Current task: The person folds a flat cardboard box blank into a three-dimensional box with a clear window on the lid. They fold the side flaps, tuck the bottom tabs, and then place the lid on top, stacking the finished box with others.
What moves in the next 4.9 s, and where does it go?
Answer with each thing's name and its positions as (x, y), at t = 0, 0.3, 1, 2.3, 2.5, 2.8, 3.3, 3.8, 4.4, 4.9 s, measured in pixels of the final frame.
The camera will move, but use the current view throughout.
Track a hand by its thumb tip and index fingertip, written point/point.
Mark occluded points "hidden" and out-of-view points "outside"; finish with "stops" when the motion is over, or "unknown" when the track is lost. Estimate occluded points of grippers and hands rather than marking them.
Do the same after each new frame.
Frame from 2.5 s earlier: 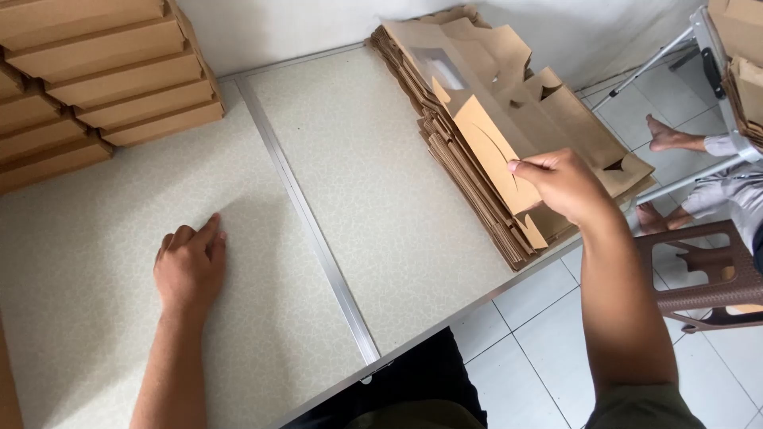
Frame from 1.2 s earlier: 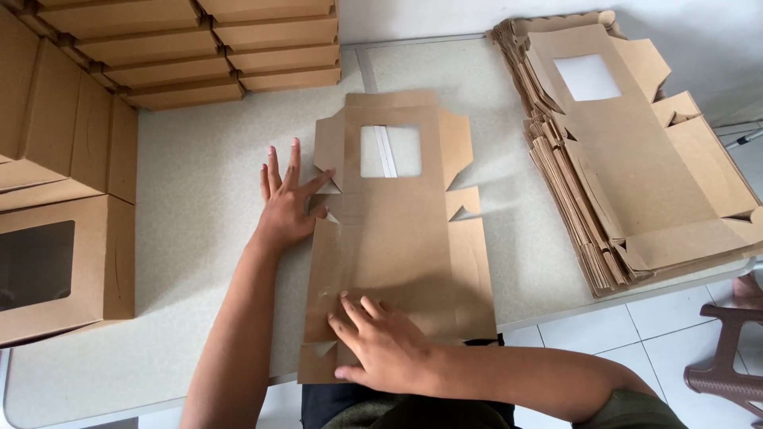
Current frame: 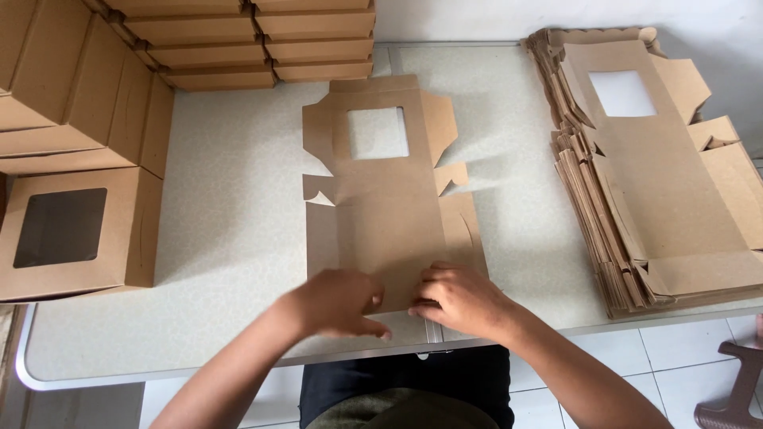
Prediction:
left hand: (383, 337)/(372, 315) (373, 308)/(358, 298) (350, 314)/(348, 287) (372, 309)/(347, 288) (379, 310)/(347, 289) (379, 314)/(346, 294) (351, 314)/(327, 290) (334, 316)/(318, 280) (333, 313)/(316, 279) (319, 307)/(313, 287)
right hand: (413, 310)/(420, 306) (417, 302)/(431, 287) (439, 297)/(446, 280) (409, 308)/(442, 274) (397, 317)/(428, 269) (405, 312)/(424, 269) (423, 313)/(443, 262) (447, 313)/(468, 259) (457, 308)/(475, 269) (465, 307)/(477, 269)

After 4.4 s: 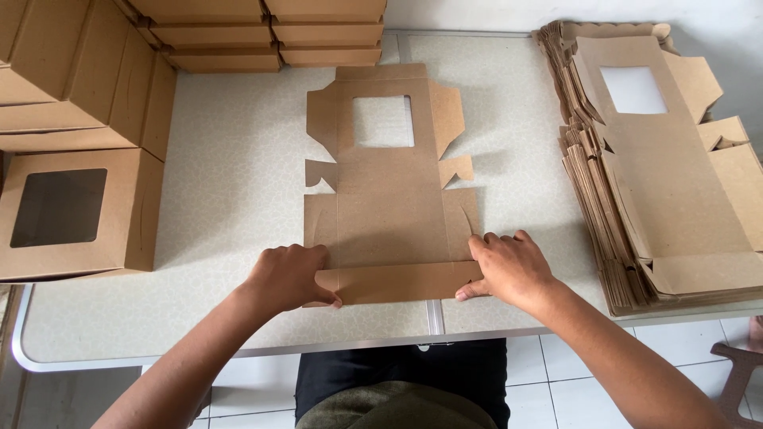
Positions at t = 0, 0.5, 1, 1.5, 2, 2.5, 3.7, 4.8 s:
flat cardboard box blank with window: (389, 192) (389, 193) (390, 193) (389, 191) (391, 192) (392, 193) (392, 200) (397, 208)
left hand: (336, 303)/(320, 268) (323, 296)/(316, 275) (324, 296)/(318, 277) (324, 296)/(318, 276) (326, 295)/(323, 275) (333, 294)/(319, 271) (412, 311)/(413, 251) (429, 260)/(417, 191)
right hand: (460, 302)/(480, 263) (469, 300)/(482, 263) (472, 298)/(482, 264) (471, 298)/(481, 262) (470, 295)/(484, 262) (478, 297)/(494, 268) (487, 266)/(487, 230) (474, 241)/(481, 187)

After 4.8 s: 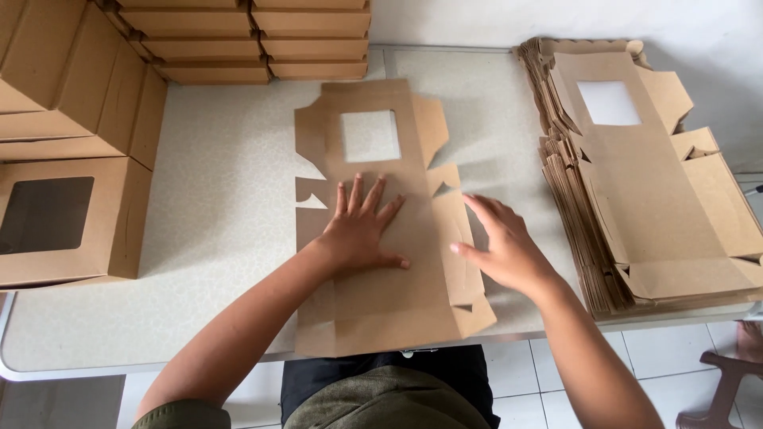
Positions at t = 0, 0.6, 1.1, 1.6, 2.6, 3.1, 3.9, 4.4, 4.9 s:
left hand: (412, 265)/(401, 198) (414, 279)/(407, 209) (401, 249)/(397, 198) (381, 123)/(364, 95) (374, 120)/(335, 97) (369, 109)/(332, 89) (387, 119)/(364, 108) (406, 139)/(396, 107) (404, 138)/(397, 116)
right hand: (455, 246)/(462, 194) (392, 135)/(390, 116) (396, 112)/(388, 81) (392, 108)/(383, 111) (394, 113)/(403, 106) (398, 119)/(407, 103) (420, 155)/(405, 121) (410, 164)/(408, 144) (405, 160)/(416, 124)

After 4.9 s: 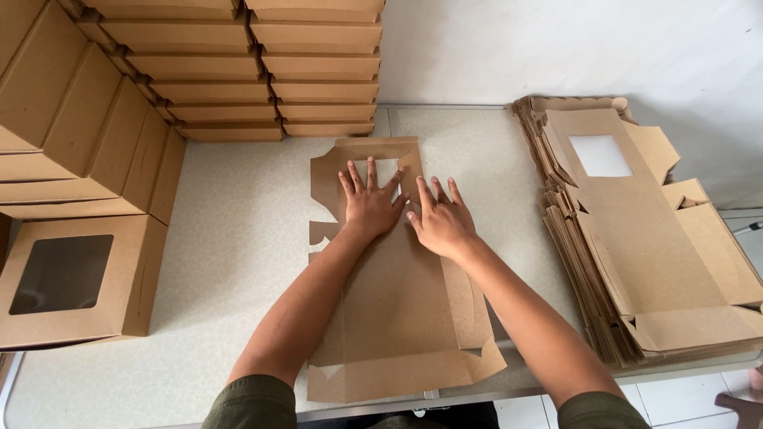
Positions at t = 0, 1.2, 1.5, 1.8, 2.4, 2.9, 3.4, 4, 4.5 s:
left hand: (408, 194)/(400, 172) (409, 194)/(400, 170) (408, 194)/(404, 175) (422, 220)/(404, 178) (422, 231)/(404, 179) (423, 230)/(406, 179) (429, 251)/(409, 209) (428, 304)/(422, 248) (427, 300)/(422, 246)
right hand: (409, 215)/(419, 181) (450, 217)/(457, 182) (440, 220)/(444, 187) (428, 229)/(423, 201) (433, 229)/(434, 192) (434, 234)/(431, 193) (427, 235)/(429, 195) (435, 228)/(428, 218) (461, 245)/(467, 217)

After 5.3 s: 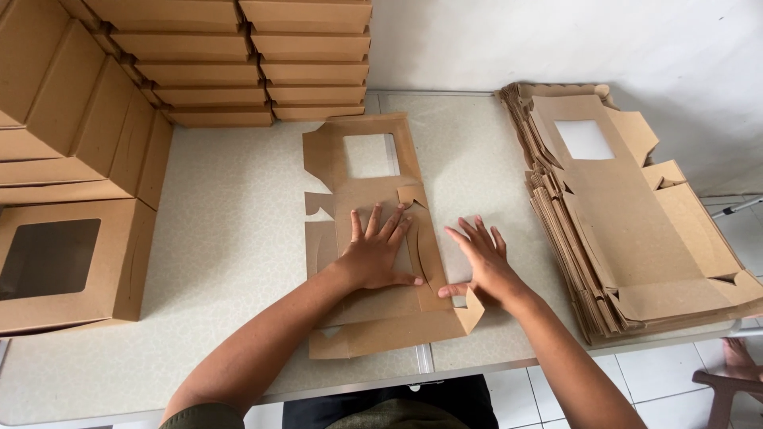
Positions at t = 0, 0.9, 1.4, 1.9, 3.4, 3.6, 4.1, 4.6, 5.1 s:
left hand: (425, 285)/(409, 222) (424, 284)/(408, 223) (423, 284)/(408, 223) (429, 315)/(427, 251) (425, 351)/(432, 266) (422, 351)/(431, 267) (425, 349)/(433, 267) (434, 333)/(434, 268) (344, 182)/(327, 139)
right hand: (440, 298)/(446, 231) (425, 212)/(438, 190) (468, 298)/(462, 304) (437, 341)/(441, 324) (442, 327)/(456, 303) (438, 333)/(453, 304) (442, 309)/(457, 298) (396, 170)/(406, 151) (381, 191)/(383, 171)

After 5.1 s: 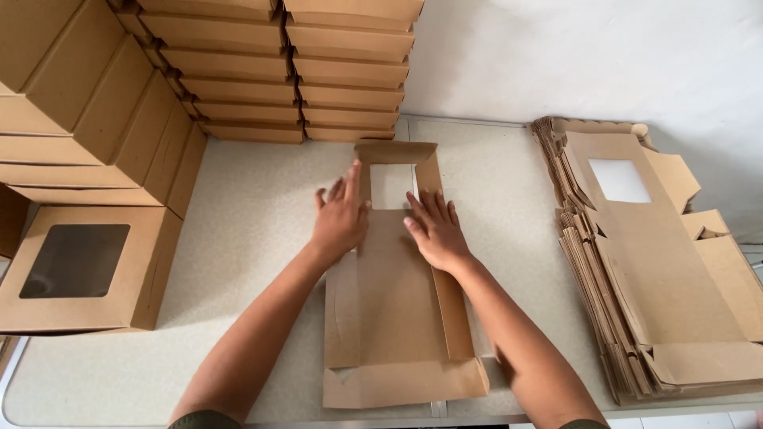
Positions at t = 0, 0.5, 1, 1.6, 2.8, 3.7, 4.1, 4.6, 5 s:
left hand: (368, 206)/(355, 162) (382, 222)/(380, 195) (371, 211)/(356, 186) (373, 186)/(356, 165) (366, 233)/(362, 218) (360, 236)/(367, 230) (361, 244)/(366, 240) stops
right hand: (404, 218)/(407, 197) (387, 211)/(389, 192) (377, 204)/(378, 190) (382, 206)/(380, 193) (385, 208)/(380, 190) (383, 209)/(381, 189) (382, 207)/(379, 193) (377, 227)/(380, 192) (377, 226)/(380, 191)

